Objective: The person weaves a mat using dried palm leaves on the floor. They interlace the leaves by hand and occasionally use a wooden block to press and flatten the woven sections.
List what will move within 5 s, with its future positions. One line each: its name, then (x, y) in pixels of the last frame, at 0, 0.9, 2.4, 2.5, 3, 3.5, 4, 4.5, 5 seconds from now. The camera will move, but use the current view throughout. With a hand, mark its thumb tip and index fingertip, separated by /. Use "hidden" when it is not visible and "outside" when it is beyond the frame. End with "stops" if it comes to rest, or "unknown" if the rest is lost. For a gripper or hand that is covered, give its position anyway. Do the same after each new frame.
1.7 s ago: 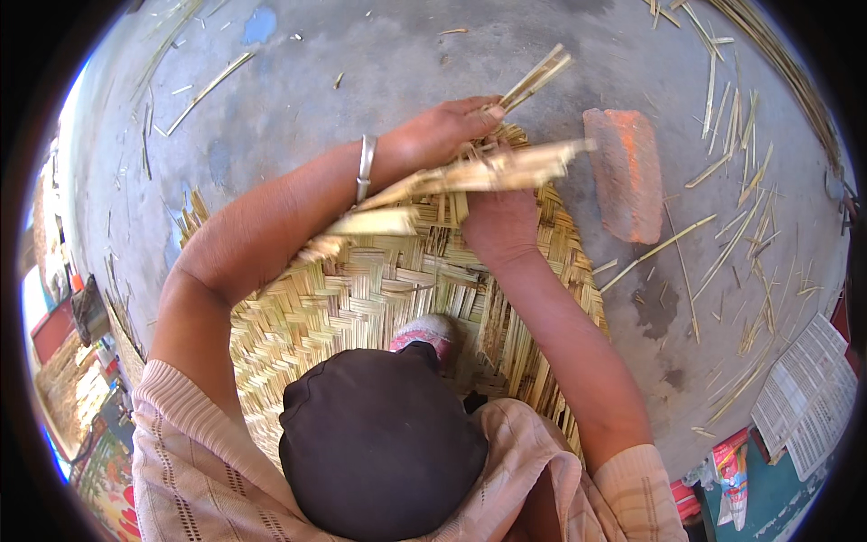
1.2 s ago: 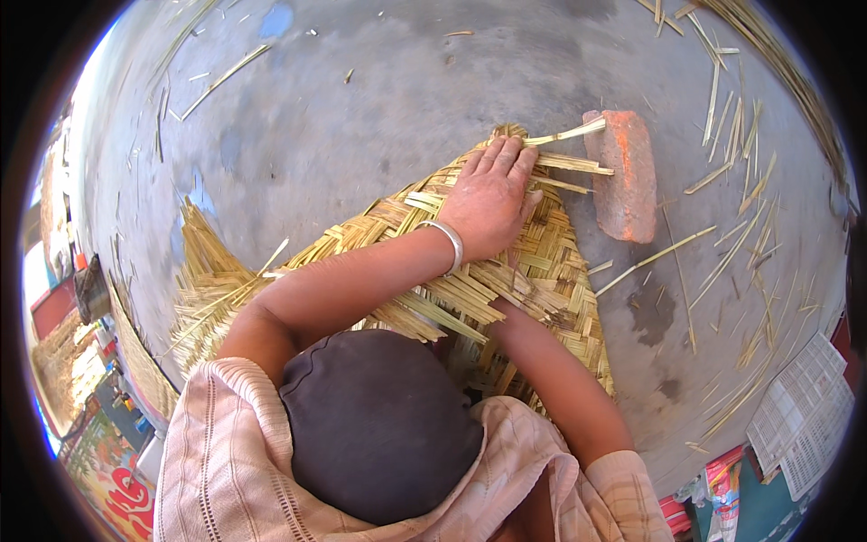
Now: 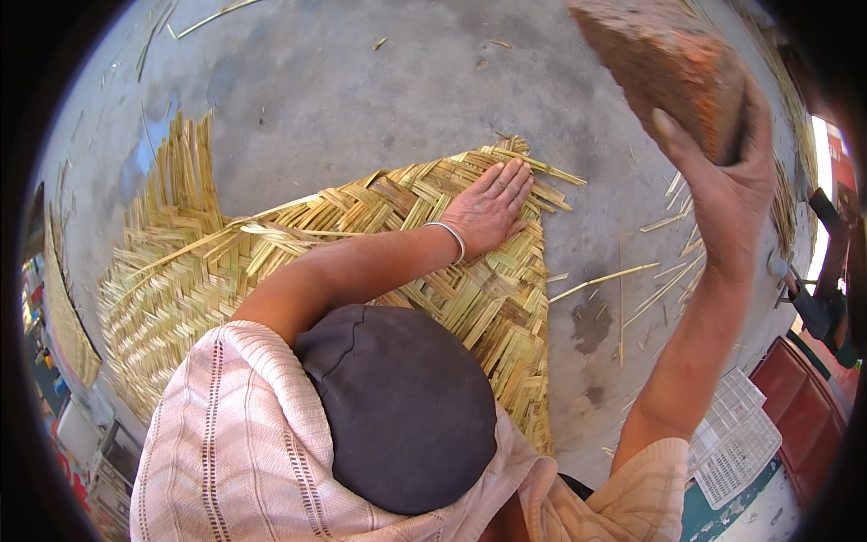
woven palm leaf mat: (366, 285) (361, 294) (367, 308) (368, 305) (369, 299) (376, 295) (372, 290) stops
reddish-orange brick: (664, 75) (463, 144) (633, 279) stops
left hand: (526, 223)/(529, 177) (513, 234)/(535, 211) (498, 152)/(489, 129) (497, 157)/(488, 132) (485, 164)/(491, 134) (523, 207)/(533, 119) (504, 170)/(531, 140) (495, 169)/(529, 142) (495, 161)/(526, 149)
right hand: (659, 130)/(707, 69) (506, 163)/(477, 117) (533, 233)/(516, 222) (520, 223)/(501, 212) (477, 223)/(464, 213) (475, 215)/(469, 203) (453, 224)/(486, 185) (451, 228)/(489, 170) (484, 195)/(485, 183)

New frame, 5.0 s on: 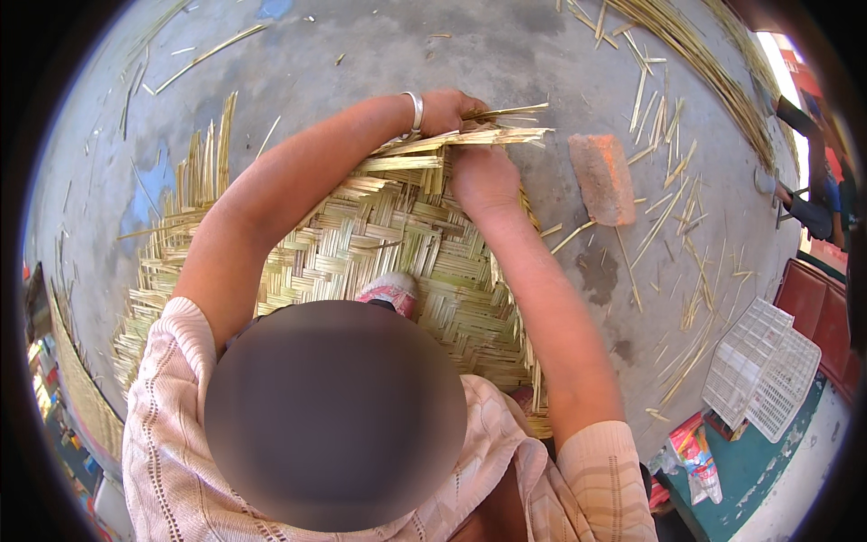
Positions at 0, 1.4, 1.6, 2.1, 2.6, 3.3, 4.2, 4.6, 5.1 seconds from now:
left hand: (463, 131)/(488, 117) (466, 130)/(486, 123) (466, 137)/(489, 127) (471, 175)/(486, 154) (459, 172)/(482, 145) (434, 180)/(425, 153) (436, 221)/(450, 200) (439, 214)/(451, 196) (439, 207)/(462, 178)
right hand: (460, 162)/(459, 154) (514, 124)/(512, 126) (534, 120)/(525, 124) (529, 115)/(523, 124) (459, 184)/(477, 146) (478, 180)/(475, 143) (484, 176)/(477, 141) (486, 177)/(475, 140) (495, 174)/(477, 138)

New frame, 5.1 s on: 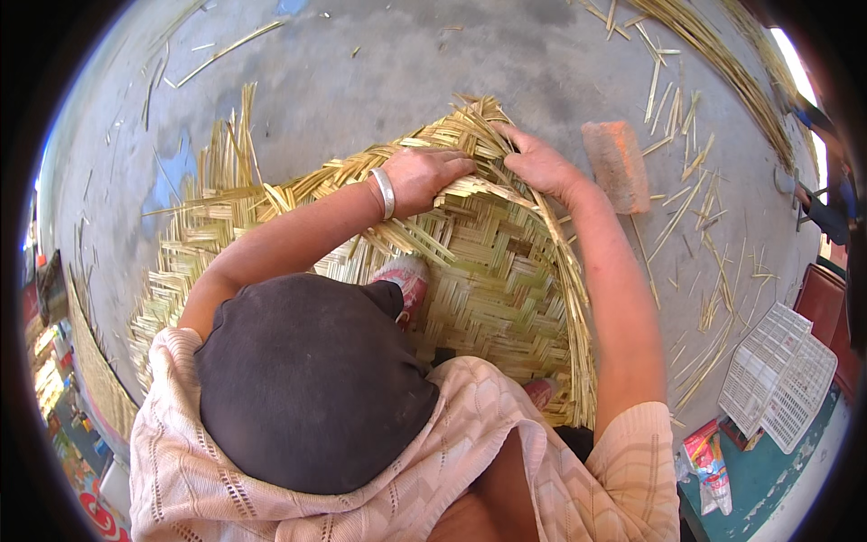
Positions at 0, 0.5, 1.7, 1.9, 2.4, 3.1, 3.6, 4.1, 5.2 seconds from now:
woven palm leaf mat: (390, 260) (393, 253) (403, 247) (402, 245) (395, 250) (401, 263) (399, 265) (399, 264) (419, 271)
left hand: (451, 192)/(474, 164) (457, 168)/(468, 145) (444, 115)/(453, 118) (440, 110)/(451, 114) (448, 110)/(457, 113) (451, 195)/(472, 168) (452, 197)/(479, 170) (458, 186)/(483, 170) (446, 208)/(474, 198)
right hand: (506, 160)/(489, 126) (506, 153)/(496, 122) (511, 155)/(494, 118) (507, 155)/(489, 121) (488, 171)/(473, 153) (442, 198)/(462, 159) (461, 222)/(483, 177) (489, 210)/(485, 183) (496, 195)/(494, 192)

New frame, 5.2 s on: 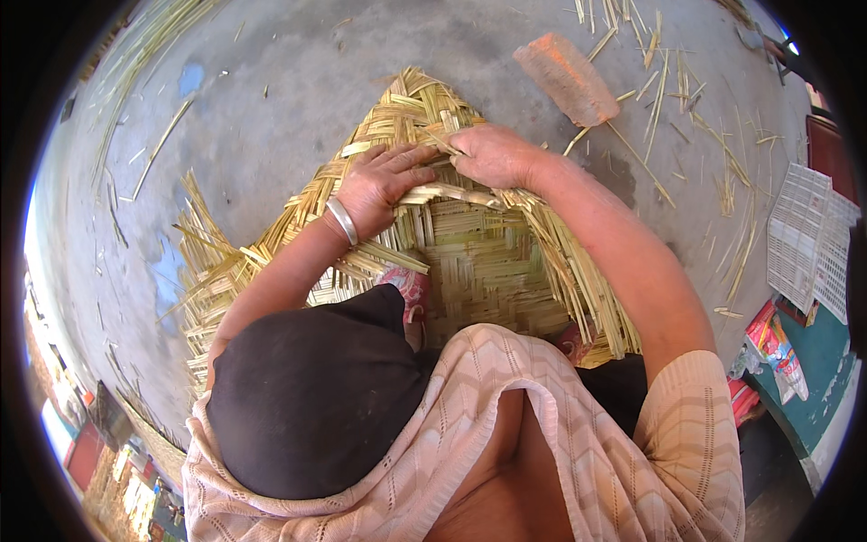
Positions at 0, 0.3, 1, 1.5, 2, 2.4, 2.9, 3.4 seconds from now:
woven palm leaf mat: (413, 264) (414, 271) (407, 262) (408, 259) (404, 262) (391, 258) stops
left hand: (413, 194)/(435, 173) (428, 214)/(433, 173) (417, 201)/(390, 134) (418, 144)/(404, 108) (421, 124)/(407, 109) (429, 117)/(407, 103) (424, 117)/(408, 106) (419, 118)/(411, 105)
right hand: (456, 161)/(454, 157) (445, 172)/(439, 145) (421, 198)/(437, 155) (413, 212)/(428, 165) (419, 199)/(432, 160) (444, 189)/(461, 173) (442, 173)/(451, 169) (449, 164)/(453, 165)

